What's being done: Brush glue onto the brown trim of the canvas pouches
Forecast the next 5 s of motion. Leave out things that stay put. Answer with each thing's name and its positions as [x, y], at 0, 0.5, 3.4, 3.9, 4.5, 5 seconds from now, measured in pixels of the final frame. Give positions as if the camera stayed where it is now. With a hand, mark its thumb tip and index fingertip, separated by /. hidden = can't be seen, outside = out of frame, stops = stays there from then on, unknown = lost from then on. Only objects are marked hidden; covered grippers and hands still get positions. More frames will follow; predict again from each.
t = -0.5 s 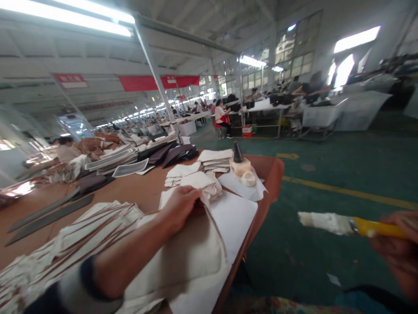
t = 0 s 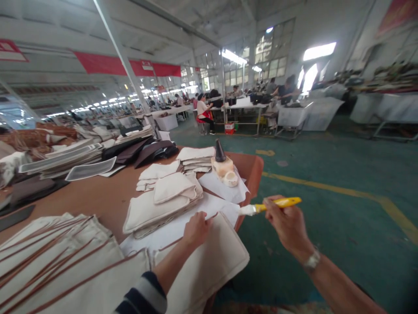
yellow-handled glue brush: [265, 208] [228, 202] hidden hidden [322, 204] [235, 174]
brown-trimmed canvas pouch: [202, 262] [208, 263] [130, 274] stops
brown-trimmed canvas pouch: [173, 188] [173, 188] [173, 188] [190, 197] [192, 241] [208, 251]
left hand: [209, 220]/[207, 218] [213, 221]/[211, 223] [182, 162]/[181, 166] [208, 205]/[196, 189] [175, 259]/[190, 253] [206, 223]/[203, 223]
right hand: [266, 199]/[266, 207] [224, 192]/[229, 200] unknown

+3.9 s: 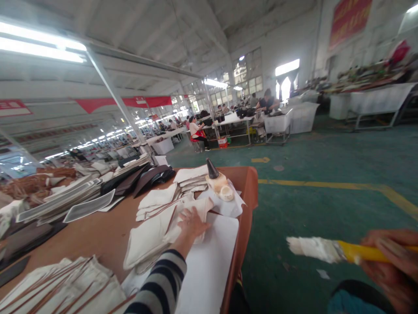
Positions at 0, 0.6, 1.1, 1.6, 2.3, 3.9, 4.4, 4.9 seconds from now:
yellow-handled glue brush: hidden [295, 207] [228, 189] [234, 195] [251, 213] [258, 278] [288, 245] [313, 218]
brown-trimmed canvas pouch: [189, 220] [196, 266] [207, 265] [203, 273] [204, 288] outside hidden [190, 285]
left hand: [207, 225]/[194, 210] [177, 289]/[193, 280] [207, 245]/[204, 245] [211, 250]/[208, 246] [213, 249]/[213, 245] [226, 289]/[231, 283] [185, 196]/[187, 195] [183, 241]/[178, 247]

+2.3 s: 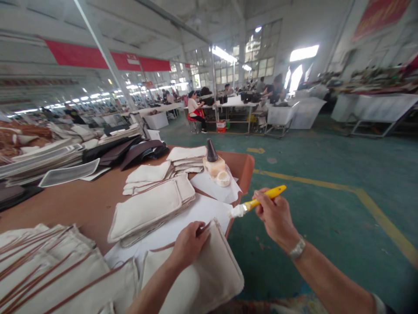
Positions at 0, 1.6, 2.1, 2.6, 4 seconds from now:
yellow-handled glue brush: [255, 203] [276, 287] [315, 253] [348, 223] [270, 233]
brown-trimmed canvas pouch: [196, 272] outside [252, 177] [182, 264] [225, 300]
left hand: [205, 232]/[206, 228] [224, 282]/[228, 274] [194, 179]/[194, 177] [175, 221]/[169, 227] [233, 262]/[231, 262]
right hand: [256, 191]/[254, 201] [281, 276]/[288, 295] unknown

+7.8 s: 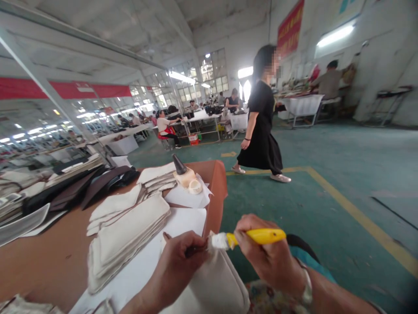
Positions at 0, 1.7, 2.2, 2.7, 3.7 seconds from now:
yellow-handled glue brush: [240, 238] hidden hidden [233, 213] [199, 186]
brown-trimmed canvas pouch: [206, 283] hidden hidden [162, 268] [159, 254]

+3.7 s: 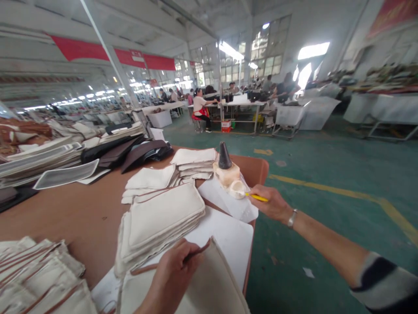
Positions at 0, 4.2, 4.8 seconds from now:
brown-trimmed canvas pouch: [163, 215] [163, 215] [172, 213]
left hand: [201, 252]/[200, 263] [155, 209]/[151, 200] [186, 191]/[185, 187]

